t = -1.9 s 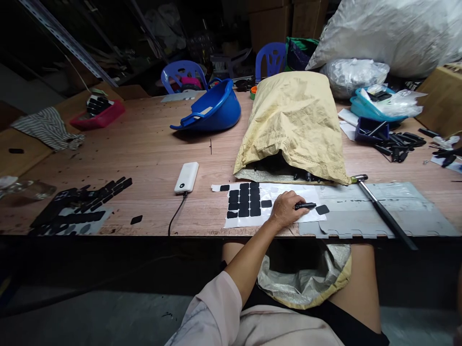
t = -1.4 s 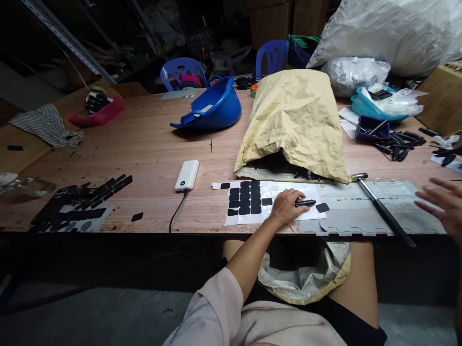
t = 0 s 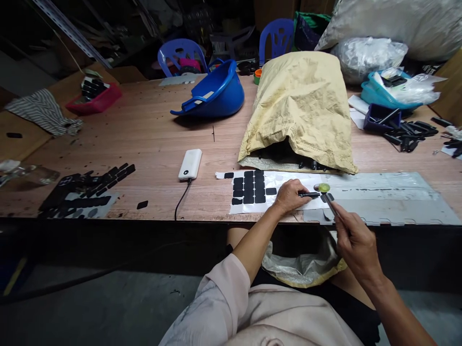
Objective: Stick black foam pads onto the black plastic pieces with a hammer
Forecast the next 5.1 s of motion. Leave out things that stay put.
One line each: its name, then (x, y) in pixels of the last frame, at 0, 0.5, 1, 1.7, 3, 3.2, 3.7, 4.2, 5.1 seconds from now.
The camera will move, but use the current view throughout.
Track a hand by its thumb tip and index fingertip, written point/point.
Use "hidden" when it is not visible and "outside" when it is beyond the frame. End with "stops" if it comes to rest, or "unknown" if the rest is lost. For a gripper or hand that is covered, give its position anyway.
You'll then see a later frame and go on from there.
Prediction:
small hammer with yellow and black head: (341, 220) (380, 203) (387, 195) (388, 194) hidden (339, 218) (341, 220) (392, 203) (389, 205)
left hand: (308, 198)/(308, 196) (307, 198)/(307, 195) (313, 204)/(312, 200) (327, 229)/(323, 228) (307, 200)/(306, 194) (308, 200)/(305, 196) (309, 200)/(306, 196) (307, 199)/(306, 195) (313, 209)/(311, 204)
right hand: (336, 218)/(329, 202) (370, 199)/(371, 185) (377, 184)/(378, 178) (379, 185)/(379, 178) unknown

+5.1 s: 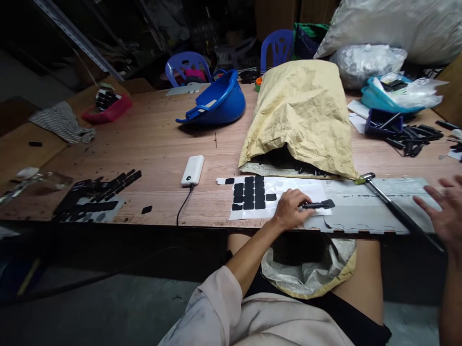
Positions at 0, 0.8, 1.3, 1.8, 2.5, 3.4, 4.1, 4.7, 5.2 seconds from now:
small hammer with yellow and black head: (393, 209) (391, 207) (389, 206) (390, 207) (347, 224) (386, 202) stops
black plastic piece: hidden hidden hidden (309, 196) (311, 199) (312, 200) (318, 261) hidden hidden
left hand: (313, 213)/(311, 208) (312, 220)/(312, 220) (274, 162)/(267, 160) (303, 200)/(303, 197) (310, 204)/(309, 199) (311, 204)/(309, 199) (313, 258)/(311, 254) (296, 180)/(295, 177) (281, 175)/(278, 177)
right hand: (412, 183)/(422, 167) (371, 186)/(373, 184) (371, 189)/(372, 186) (372, 189)/(374, 185) (336, 209)/(331, 198) (370, 189)/(369, 178) (374, 180)/(374, 174) stops

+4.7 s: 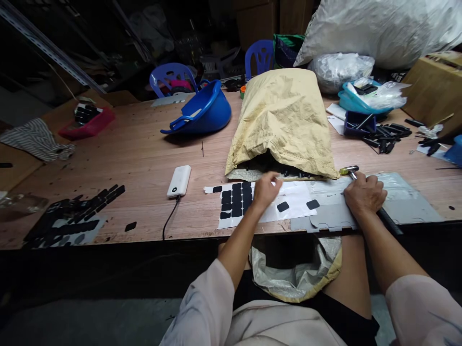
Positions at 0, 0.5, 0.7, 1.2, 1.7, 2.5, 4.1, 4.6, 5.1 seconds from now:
small hammer with yellow and black head: (369, 197) (368, 198) (369, 198) (365, 197) (329, 228) (332, 226) (377, 200) stops
black plastic piece: hidden (265, 177) (292, 200) (297, 204) (297, 203) (297, 204) hidden hidden hidden
left hand: (283, 184)/(282, 182) (269, 180)/(266, 182) (290, 202)/(287, 200) (297, 207)/(296, 204) stops
right hand: (355, 179)/(354, 174) (354, 179)/(354, 176) (354, 180)/(354, 175) (352, 184)/(350, 176) (316, 211)/(310, 201) (322, 210)/(316, 198) (360, 181)/(363, 178) stops

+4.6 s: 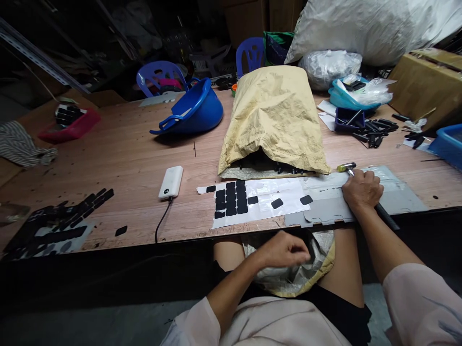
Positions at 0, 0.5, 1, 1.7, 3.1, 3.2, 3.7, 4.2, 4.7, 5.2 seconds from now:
small hammer with yellow and black head: (366, 194) (367, 194) (366, 196) (367, 195) (353, 209) (335, 218) (317, 225) (349, 205) (362, 194) (364, 195)
black plastic piece: hidden hidden hidden hidden (289, 201) (288, 202) (287, 202) (291, 201) (298, 224) hidden
left hand: (305, 254)/(307, 255) (254, 155)/(246, 152) (261, 152)/(255, 150) (262, 160)/(261, 157) (290, 205)/(289, 200) (290, 206)/(290, 200) (292, 204)/(291, 200) (292, 206)/(290, 201) (301, 229)/(301, 225) (296, 255)/(294, 246)
right hand: (351, 175)/(352, 172) (351, 175)/(353, 173) (351, 175)/(353, 174) (351, 175)/(352, 173) (340, 189)/(335, 181) (323, 201)/(317, 193) (305, 210)/(296, 197) (332, 190)/(329, 179) (345, 177)/(345, 172) (345, 177)/(346, 173)

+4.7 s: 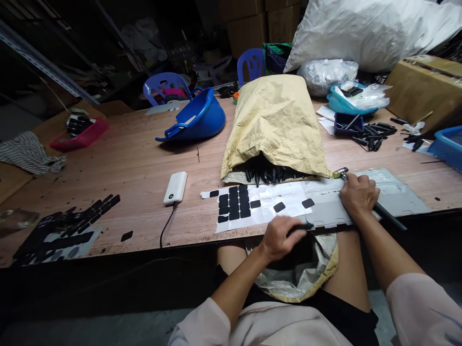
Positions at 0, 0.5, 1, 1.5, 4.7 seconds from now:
small hammer with yellow and black head: (365, 197) (368, 198) (367, 197) (367, 198) (343, 218)
left hand: (305, 233)/(304, 228) (300, 259)/(298, 250) (259, 177)/(256, 179) (290, 206)/(289, 203) (295, 208)/(294, 203)
right hand: (348, 180)/(348, 175) (348, 180)/(348, 176) (348, 180)/(349, 177) (348, 180)/(348, 176) (332, 213)/(332, 198)

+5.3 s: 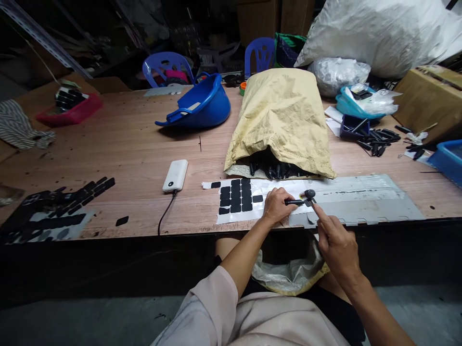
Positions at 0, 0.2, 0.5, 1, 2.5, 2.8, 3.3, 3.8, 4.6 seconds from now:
small hammer with yellow and black head: (329, 229) (339, 226) (372, 200) (366, 202) (366, 201) (341, 220) (323, 230) (354, 213) (365, 200)
black plastic piece: (295, 202) (296, 202) (295, 203) (299, 258) hidden hidden hidden hidden hidden
black plastic piece: hidden hidden hidden hidden (295, 202) (295, 202) (293, 202) (295, 202) (303, 255)
left hand: (295, 206)/(296, 202) (295, 207)/(296, 202) (294, 206)/(294, 202) (300, 258)/(300, 254) (293, 205)/(293, 201) (294, 206)/(294, 201) (294, 205)/(295, 201) (294, 205)/(295, 201) (300, 256)/(300, 251)
right hand: (322, 224)/(311, 204) (331, 218)/(325, 199) (360, 193)/(358, 181) (355, 191)/(355, 180) (358, 188)/(356, 186) (334, 206)/(328, 198) (315, 220)/(304, 205) (343, 202)/(339, 188) (354, 183)/(353, 180)

